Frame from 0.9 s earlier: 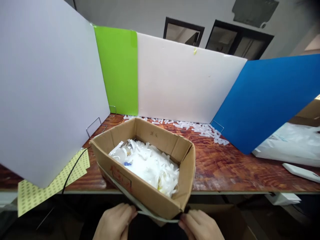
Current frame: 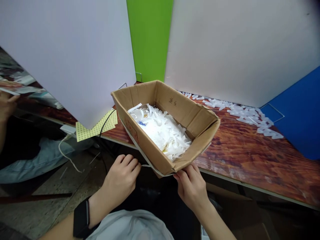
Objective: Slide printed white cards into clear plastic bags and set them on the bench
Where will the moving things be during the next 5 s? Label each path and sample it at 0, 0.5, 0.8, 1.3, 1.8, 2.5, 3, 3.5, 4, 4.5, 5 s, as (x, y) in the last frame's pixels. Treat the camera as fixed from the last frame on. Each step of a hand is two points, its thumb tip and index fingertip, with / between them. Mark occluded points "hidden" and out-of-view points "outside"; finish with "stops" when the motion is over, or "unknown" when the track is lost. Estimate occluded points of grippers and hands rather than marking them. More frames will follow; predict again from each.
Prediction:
long white strap: (155, 171) (155, 171) (155, 172) (160, 174) (158, 174) (159, 174) (159, 174) (159, 175) (160, 174) (162, 168) (168, 170)
left hand: (134, 170)/(140, 167) (140, 168)/(141, 176) (150, 173)/(152, 174) (153, 174)/(158, 175) (154, 174)/(157, 175) (154, 172)/(156, 174) (154, 170)/(154, 175) (154, 170)/(152, 177) (157, 172)/(157, 176) (154, 167)/(154, 174) (163, 179)/(158, 189)
right hand: (178, 173)/(173, 174) (178, 174)/(173, 173) (177, 171)/(174, 171) (181, 168)/(178, 171) (181, 167)/(180, 164) (179, 175)/(184, 169) (185, 166)/(184, 165) (185, 176)/(181, 175) (169, 184)/(170, 179) (180, 174)/(183, 182) (180, 179)/(183, 187)

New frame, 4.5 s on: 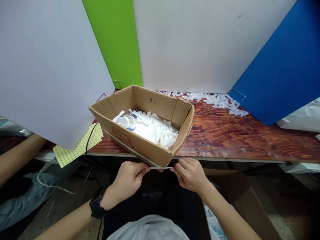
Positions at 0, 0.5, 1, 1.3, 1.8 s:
long white strap: (156, 167) (161, 167) (162, 172) (165, 170) (156, 182)
left hand: (148, 169)/(150, 175) (157, 176)/(154, 187) (158, 181)/(156, 186) (162, 183)/(159, 187) (160, 182)/(162, 185)
right hand: (173, 168)/(178, 174) (174, 172)/(178, 179) (178, 175)/(184, 182) (183, 170)/(184, 176) (173, 175)/(172, 168)

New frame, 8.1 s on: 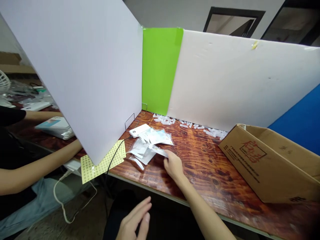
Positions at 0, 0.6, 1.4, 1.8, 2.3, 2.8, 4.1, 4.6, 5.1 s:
open cardboard box: (270, 163) (270, 163) (270, 163) (270, 163) (270, 163) (270, 163) (271, 164) (254, 174) (256, 175)
printed white card in clear bag: (159, 151) (196, 199) (199, 212) (207, 210) (210, 215) (208, 214) hidden hidden hidden
thin adhesive backing strip: hidden (203, 166) (212, 184) (205, 189) hidden hidden (255, 142) (209, 143) hidden
right hand: (165, 159)/(162, 152) (204, 194)/(204, 180) (214, 208)/(213, 198) (214, 201)/(205, 195) (214, 200)/(210, 206) (215, 198)/(209, 199) (263, 155)/(265, 157) (239, 154)/(231, 155) (228, 148)/(233, 149)

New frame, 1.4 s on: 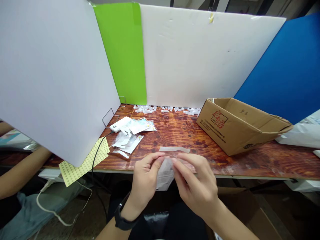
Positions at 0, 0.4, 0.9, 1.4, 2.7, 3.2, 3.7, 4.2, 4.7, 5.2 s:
open cardboard box: (238, 126) (238, 126) (238, 126) (238, 126) (230, 125) (215, 135) stops
printed white card in clear bag: (165, 172) (170, 168) (174, 172) (175, 172) hidden hidden hidden (173, 205) outside outside
thin adhesive backing strip: (174, 149) (168, 154) hidden hidden (217, 110) (180, 120) hidden hidden hidden hidden
left hand: (163, 158)/(166, 156) (166, 168)/(170, 156) (172, 172)/(176, 160) (172, 169)/(177, 159) unknown
right hand: (177, 166)/(172, 158) (173, 160)/(166, 157) (177, 160)/(174, 165) (179, 159)/(175, 161) (223, 119)/(225, 120) (201, 121)/(198, 125) (195, 119)/(200, 119) (185, 182)/(177, 183) (195, 237)/(189, 239) outside

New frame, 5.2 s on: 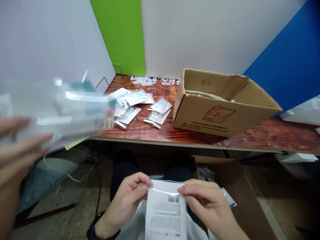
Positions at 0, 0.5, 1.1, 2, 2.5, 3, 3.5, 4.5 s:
open cardboard box: (221, 104) (221, 104) (221, 104) (221, 104) (220, 104) (236, 100) stops
printed white card in clear bag: (166, 212) (166, 214) (168, 212) (165, 192) (147, 150) (181, 131) (184, 118) hidden
left hand: (151, 183)/(151, 186) (146, 181)/(150, 186) (151, 186)/(155, 181) (161, 170)/(155, 167) (135, 143)/(137, 138) (165, 127)/(174, 129) (135, 116)/(142, 112) (154, 98)/(157, 98)
right hand: (185, 193)/(177, 195) (185, 195)/(177, 193) (173, 185)/(176, 182) (180, 175)/(181, 180) (170, 128)/(168, 116) (185, 133)/(179, 123) (175, 122)/(168, 112) (167, 114)/(167, 105)

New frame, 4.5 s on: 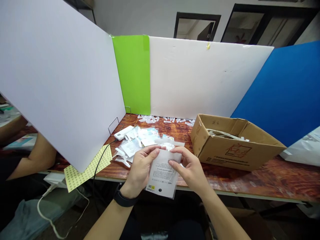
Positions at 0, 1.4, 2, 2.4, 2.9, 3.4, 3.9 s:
printed white card in clear bag: (163, 172) (155, 187) (158, 188) (164, 214) outside outside outside
thin adhesive backing strip: (171, 143) (208, 121) hidden hidden hidden hidden hidden
left hand: (160, 149)/(162, 148) (155, 159)/(153, 155) (152, 158)/(149, 156) (153, 177)/(154, 170) (143, 224)/(145, 215) (141, 227)/(141, 229) (146, 238)/(144, 233)
right hand: (171, 161)/(170, 153) (214, 123)/(205, 124) (192, 136)/(189, 134) (175, 179)/(169, 177) (169, 221)/(163, 226) (174, 227)/(165, 228) (170, 235)/(168, 229)

